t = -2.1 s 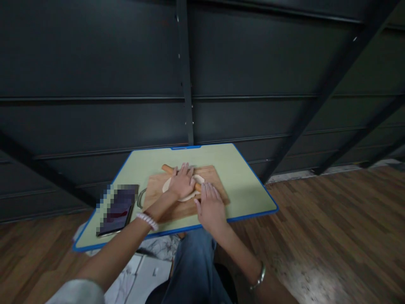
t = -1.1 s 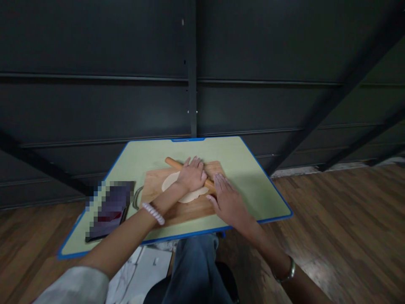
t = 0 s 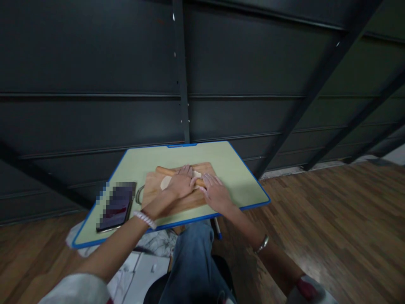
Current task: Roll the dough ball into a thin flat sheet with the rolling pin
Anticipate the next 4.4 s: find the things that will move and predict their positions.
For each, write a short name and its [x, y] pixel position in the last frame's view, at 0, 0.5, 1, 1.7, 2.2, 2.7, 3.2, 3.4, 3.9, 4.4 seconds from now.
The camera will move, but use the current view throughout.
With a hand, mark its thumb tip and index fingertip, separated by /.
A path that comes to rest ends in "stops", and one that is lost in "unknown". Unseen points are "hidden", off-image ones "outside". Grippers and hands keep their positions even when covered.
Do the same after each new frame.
wooden rolling pin: [184, 177] [175, 188] [182, 184] [184, 173] [182, 185] [183, 196] [185, 189] [186, 183] [181, 175] [184, 179]
left hand: [196, 178]/[193, 171] [178, 192]/[178, 180] [173, 190]/[165, 178] [166, 165]/[167, 160] [163, 182]/[164, 171] [164, 199]/[161, 183] [169, 182]/[166, 172] [173, 176]/[171, 167] [181, 159]/[180, 155] [177, 171]/[180, 163]
right hand: [201, 188]/[202, 175] [196, 185]/[197, 175] [178, 182]/[177, 174] [169, 162]/[171, 163] [172, 182]/[172, 174] [173, 203]/[174, 188] [177, 188]/[179, 176] [180, 179]/[183, 172] [186, 161]/[189, 162] [186, 170]/[187, 170]

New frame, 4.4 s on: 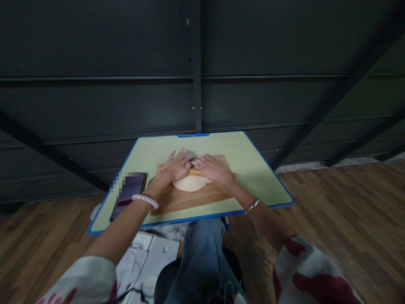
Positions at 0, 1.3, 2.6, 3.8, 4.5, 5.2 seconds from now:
wooden rolling pin: [196, 172] [196, 180] [196, 162] [194, 170] [201, 190] [201, 188]
left hand: [189, 163]/[192, 155] [201, 171]/[200, 163] [206, 148]/[199, 154] [201, 157]/[196, 157] [217, 194]/[212, 176] [188, 204]/[186, 190]
right hand: [198, 163]/[199, 162] [209, 188]/[209, 174] [208, 159]/[211, 157] [214, 160]/[212, 158] [223, 180]/[217, 170] [192, 182]/[187, 173]

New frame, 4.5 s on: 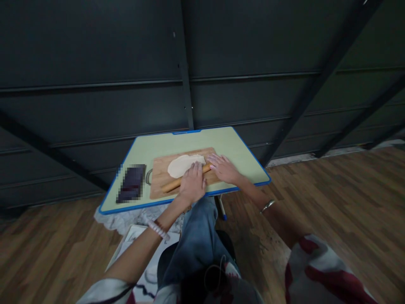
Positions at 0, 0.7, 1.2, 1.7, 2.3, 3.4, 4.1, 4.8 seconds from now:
wooden rolling pin: [192, 176] [191, 173] [188, 165] [183, 164] [186, 167] [183, 163] stops
left hand: [205, 177]/[201, 163] [181, 185]/[179, 175] [172, 179]/[170, 175] [160, 168]/[159, 171] [173, 185]/[168, 173] [160, 190]/[154, 176] [175, 167]/[175, 160] [181, 158]/[177, 151]
right hand: [210, 166]/[206, 159] [184, 168]/[179, 162] [164, 166]/[162, 161] [155, 157]/[157, 157] [162, 170]/[164, 166] [156, 181]/[155, 168] [174, 152]/[177, 154] [189, 157]/[190, 151]

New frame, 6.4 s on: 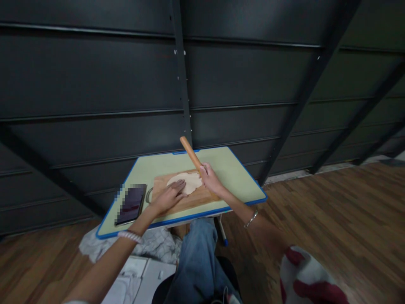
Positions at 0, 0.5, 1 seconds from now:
wooden rolling pin: [196, 162] [210, 175] [212, 175]
flat pale dough: [185, 183] [186, 181] [187, 173]
left hand: [186, 196]/[186, 184] [183, 192]/[187, 185] [185, 161]/[185, 165]
right hand: [201, 167]/[199, 167] [213, 168]/[210, 176] [214, 166]/[210, 175]

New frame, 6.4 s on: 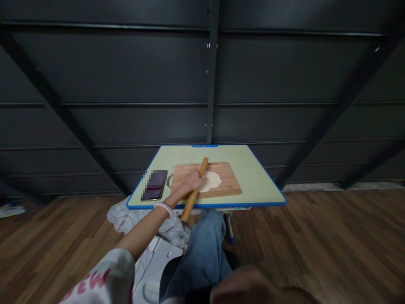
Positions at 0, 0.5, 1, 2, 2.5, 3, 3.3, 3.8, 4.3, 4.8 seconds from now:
wooden rolling pin: [196, 187] [197, 187] [196, 187] [193, 177] [195, 171] [195, 172] [194, 173] [196, 179] [195, 184] [194, 166]
left hand: [205, 177]/[200, 179] [205, 177]/[200, 178] [204, 176]/[199, 179] [205, 177]/[206, 170] [200, 160]/[199, 158] [196, 162]/[194, 158] [198, 168]/[198, 165] [201, 176]/[198, 174] [198, 186]/[200, 180] [191, 170]/[194, 162]

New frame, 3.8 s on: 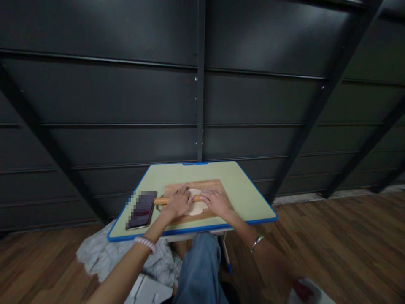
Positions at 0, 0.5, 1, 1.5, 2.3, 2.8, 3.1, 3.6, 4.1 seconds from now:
wooden rolling pin: [187, 199] [186, 204] [185, 185] [194, 171] [206, 175] [201, 175] [205, 168] [199, 170] [202, 171]
left hand: [193, 196]/[189, 193] [189, 207]/[191, 200] [182, 190]/[185, 182] [184, 198]/[187, 192] [189, 200]/[189, 192] [187, 199]/[189, 192] [189, 198]/[190, 192] [188, 200]/[189, 193] [191, 201]/[190, 191]
right hand: [201, 198]/[200, 195] [204, 208]/[203, 199] [196, 196]/[199, 190] [187, 184]/[193, 190] [194, 188]/[200, 192] [189, 189]/[196, 193] [190, 182]/[196, 185] [187, 183]/[192, 186] [191, 185]/[195, 189]

